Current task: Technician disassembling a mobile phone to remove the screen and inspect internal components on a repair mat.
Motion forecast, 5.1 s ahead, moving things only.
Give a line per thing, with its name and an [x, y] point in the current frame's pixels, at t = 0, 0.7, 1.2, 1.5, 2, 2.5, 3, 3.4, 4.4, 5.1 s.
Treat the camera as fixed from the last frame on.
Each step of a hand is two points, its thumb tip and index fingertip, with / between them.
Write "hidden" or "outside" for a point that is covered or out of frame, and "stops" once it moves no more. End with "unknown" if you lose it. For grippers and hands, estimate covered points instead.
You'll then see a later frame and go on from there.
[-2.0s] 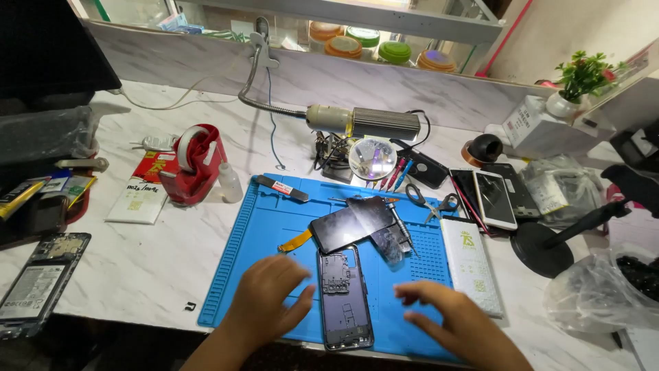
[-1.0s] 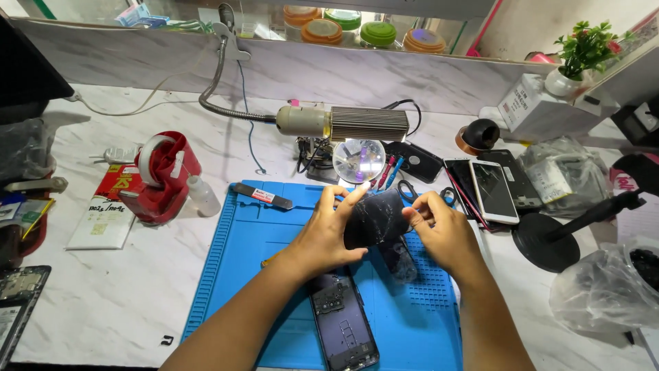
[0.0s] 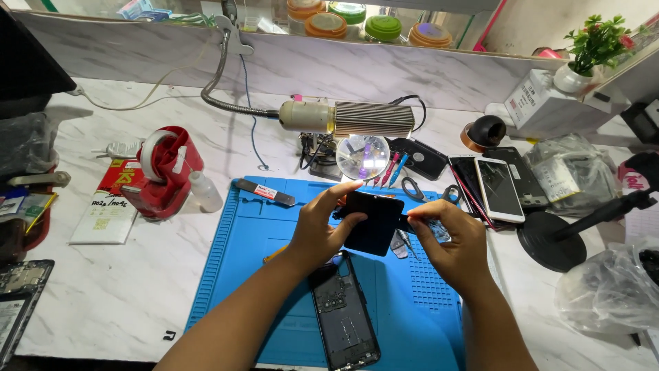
left hand: [368, 217]/[362, 181] [354, 205]/[355, 200] [353, 207]/[350, 205] [350, 208]/[346, 207] [349, 209]/[345, 209] [352, 209]/[350, 201] [350, 212]/[350, 204] [348, 216]/[349, 211] [346, 224]/[349, 221] [347, 217]/[346, 212]
right hand: [409, 218]/[408, 217] [399, 217]/[402, 214] [398, 224]/[402, 224] [395, 215]/[399, 217] [393, 216]/[401, 219] [390, 219]/[399, 212] [396, 218]/[406, 208] [392, 224]/[403, 215] [393, 227]/[403, 219] [397, 227]/[406, 220]

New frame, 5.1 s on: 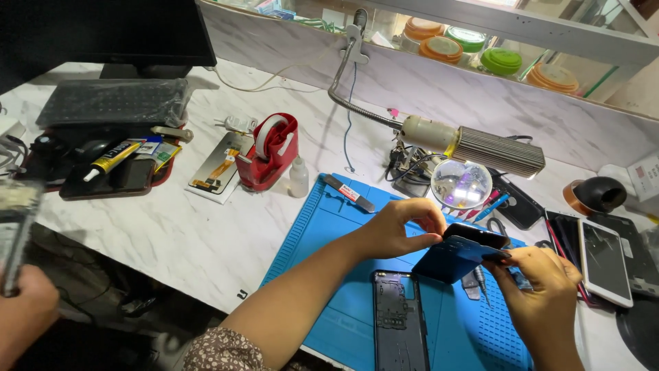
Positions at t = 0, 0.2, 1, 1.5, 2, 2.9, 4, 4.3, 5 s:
left hand: [443, 239]/[444, 234] [442, 245]/[443, 230] [446, 239]/[460, 229] [446, 237]/[460, 228] [446, 237]/[458, 226] [450, 249]/[456, 244] [447, 236]/[456, 226] stops
right hand: [486, 265]/[498, 261] [487, 266]/[494, 261] [484, 264]/[482, 256] [484, 263]/[479, 261] stops

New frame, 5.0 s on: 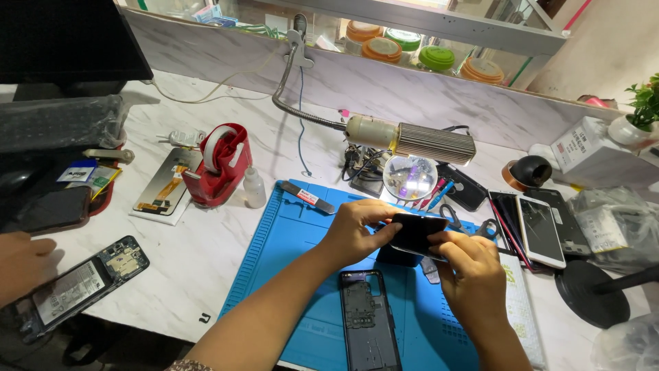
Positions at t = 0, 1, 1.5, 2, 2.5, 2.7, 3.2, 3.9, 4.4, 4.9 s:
left hand: [400, 228]/[407, 214] [400, 227]/[408, 214] [401, 230]/[406, 214] [390, 226]/[395, 220] [386, 228]/[389, 224] [391, 228]/[394, 223] [393, 228]/[395, 226] [390, 230]/[395, 226] [393, 230]/[393, 232] [390, 234]/[387, 237]
right hand: [438, 255]/[433, 251] [442, 265]/[434, 258] [447, 249]/[447, 243] [452, 247]/[449, 237] [439, 248]/[446, 234] [451, 244]/[447, 234] [435, 242]/[440, 240] [442, 242]/[446, 236] [440, 245]/[444, 245] [439, 247]/[443, 245]

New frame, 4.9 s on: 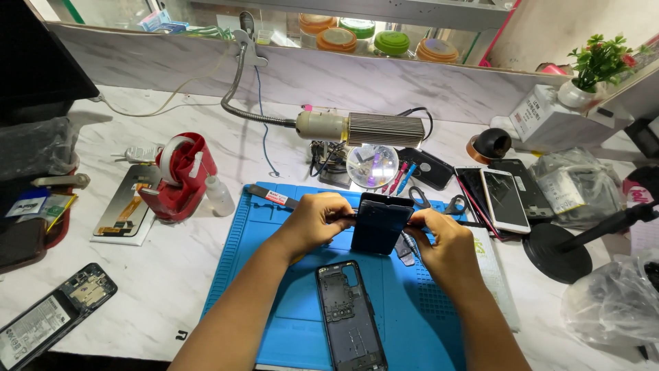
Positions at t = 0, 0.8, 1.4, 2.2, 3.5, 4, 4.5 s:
left hand: [355, 222]/[352, 226] [354, 225]/[353, 229] [354, 225]/[352, 230] [352, 226]/[349, 230] [347, 230]/[346, 233] [345, 234]/[345, 235] [345, 236]/[344, 237]
right hand: [404, 229]/[407, 227] [402, 232]/[408, 229] [401, 234]/[408, 230] [400, 237]/[403, 232] [402, 238]/[402, 235] [401, 241]/[402, 237] [398, 245]/[401, 241]

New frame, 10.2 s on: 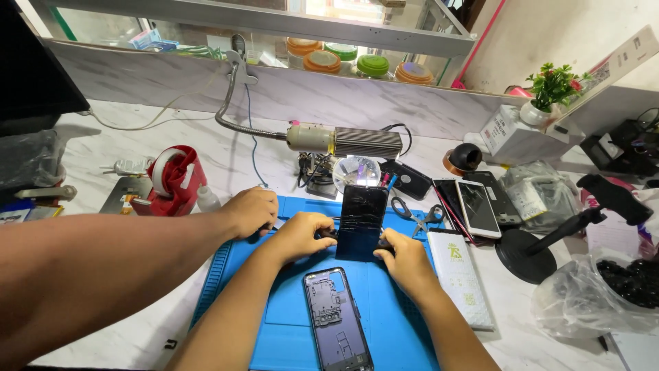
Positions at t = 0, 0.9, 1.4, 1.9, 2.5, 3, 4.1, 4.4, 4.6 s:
left hand: [330, 241]/[326, 240] [341, 222]/[349, 216] [341, 223]/[348, 221] [338, 218]/[347, 219] [336, 216]/[345, 215] [338, 225]/[346, 216] [343, 228]/[354, 217] [340, 230]/[350, 215] [341, 234]/[352, 214]
right hand: [377, 253]/[381, 248] [371, 253]/[377, 240] [371, 251]/[380, 245] [369, 251]/[377, 245] [367, 254]/[377, 251] [367, 253]/[373, 246] [370, 247]/[379, 252] [367, 248]/[375, 244] [363, 248]/[371, 242]

